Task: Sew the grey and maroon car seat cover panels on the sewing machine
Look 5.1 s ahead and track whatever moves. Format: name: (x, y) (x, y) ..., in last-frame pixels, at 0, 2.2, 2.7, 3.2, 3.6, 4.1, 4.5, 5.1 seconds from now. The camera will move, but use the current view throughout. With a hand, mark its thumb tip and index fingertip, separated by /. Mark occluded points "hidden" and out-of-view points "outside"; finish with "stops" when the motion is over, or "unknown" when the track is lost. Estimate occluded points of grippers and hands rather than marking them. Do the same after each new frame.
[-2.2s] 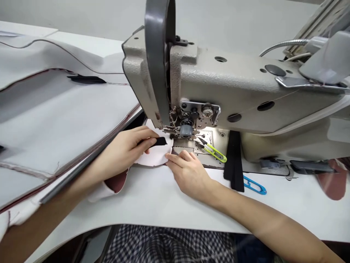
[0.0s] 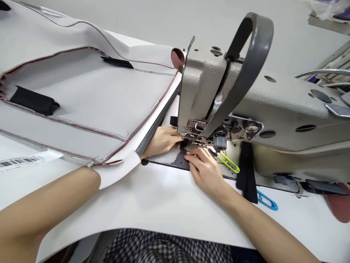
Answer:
grey and maroon car seat cover: (87, 99) outside outside (7, 161) (17, 148) (25, 151) (77, 146) (90, 147)
right hand: (194, 160)/(183, 158) (91, 197)/(83, 168) (103, 173)/(85, 150) (94, 215)/(111, 214) (107, 204)/(120, 211) (136, 167)/(133, 175) (165, 183)/(157, 171) (163, 182)/(161, 176)

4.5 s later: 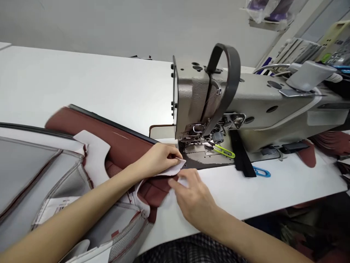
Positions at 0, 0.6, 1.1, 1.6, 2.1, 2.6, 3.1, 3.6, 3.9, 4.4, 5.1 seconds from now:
grey and maroon car seat cover: (77, 186) (92, 182) (84, 187) (90, 198) (84, 203) (83, 206) (88, 207) (101, 204) (104, 202) (112, 201) (110, 208)
left hand: (183, 159)/(185, 161) (182, 155)/(177, 160) (179, 157)/(176, 161) (176, 144)/(171, 146) (175, 143)/(175, 145) (179, 145)/(176, 149) (169, 161)/(173, 161) (177, 160)/(178, 160) (176, 158)/(180, 155) (179, 155)/(181, 160) (178, 159)/(183, 155)
right hand: (178, 190)/(167, 182) (175, 189)/(171, 185) (179, 181)/(178, 190) (187, 162)/(184, 168) (185, 164)/(183, 169) (187, 167)/(186, 174) (180, 175)/(179, 176) (184, 186)/(177, 182) (182, 185)/(176, 178) (187, 169)/(180, 167) (190, 165)/(183, 164)

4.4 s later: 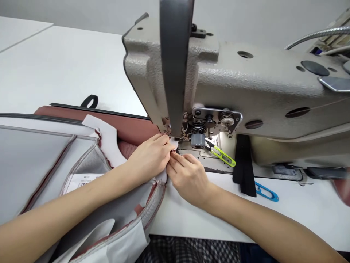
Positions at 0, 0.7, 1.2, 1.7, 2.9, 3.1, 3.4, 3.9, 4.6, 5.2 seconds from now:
grey and maroon car seat cover: (79, 183) (74, 189) (77, 189) (75, 191) (89, 174) (89, 174) (90, 177) (81, 180) (86, 164) (80, 171)
left hand: (167, 149)/(169, 155) (163, 154)/(172, 151) (163, 156)/(168, 162) (169, 153)/(175, 157) (162, 169)/(173, 166) (167, 167)/(174, 159) (166, 176)/(171, 170) (156, 161)/(160, 164) (155, 158)/(159, 165) (158, 161)/(158, 168)
right hand: (171, 167)/(166, 163) (175, 163)/(171, 160) (172, 169)/(168, 170) (180, 164)/(174, 166) (181, 163)/(174, 165) (179, 166)/(172, 164) (181, 171)/(176, 169) (173, 168)/(168, 169) (172, 166)/(168, 173) (169, 170)/(169, 173)

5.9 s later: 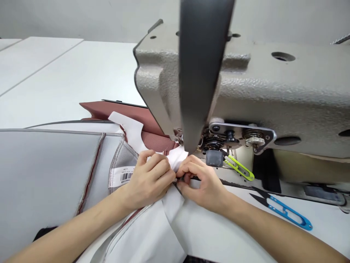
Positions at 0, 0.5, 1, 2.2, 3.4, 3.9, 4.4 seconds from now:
grey and maroon car seat cover: (93, 183) (89, 189) (80, 205) (109, 187) (83, 203) (47, 204) (75, 148)
left hand: (169, 171)/(169, 179) (162, 220)/(169, 183) (163, 248)/(151, 244) (172, 159)/(182, 165) (131, 142)/(144, 128) unknown
right hand: (182, 182)/(180, 182) (186, 182)/(187, 182) (186, 189)/(182, 194) (192, 175)/(186, 180) (201, 163)/(188, 160) (203, 169)/(190, 168) (195, 172)/(190, 171)

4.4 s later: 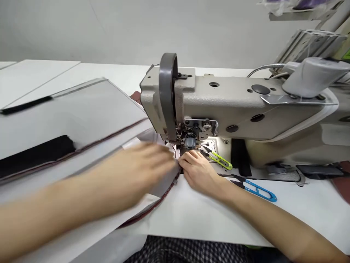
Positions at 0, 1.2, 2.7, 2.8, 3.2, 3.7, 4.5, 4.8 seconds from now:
grey and maroon car seat cover: (85, 150) (105, 140) (97, 145) (98, 143) (109, 129) (104, 126) (101, 130) (103, 130)
right hand: (185, 167)/(180, 168) (184, 161)/(178, 165) (188, 158)/(179, 159) (189, 158)/(179, 156) (189, 159)/(180, 154) (187, 157)/(183, 156) (187, 158)/(180, 154) (180, 181)/(174, 175)

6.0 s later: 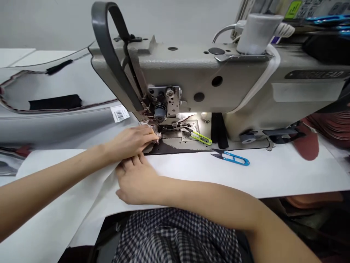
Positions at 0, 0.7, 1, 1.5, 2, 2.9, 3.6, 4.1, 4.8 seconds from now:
grey and maroon car seat cover: (66, 124) (60, 120) (61, 120) (62, 117) (61, 117) (52, 118) (2, 123) outside outside
right hand: (116, 189)/(122, 169) (166, 141)/(159, 142) (168, 143)/(159, 142) (168, 142)/(162, 139) (167, 142)/(161, 139) (167, 143)/(159, 141) (164, 149)/(153, 151) (83, 164)/(72, 153) outside

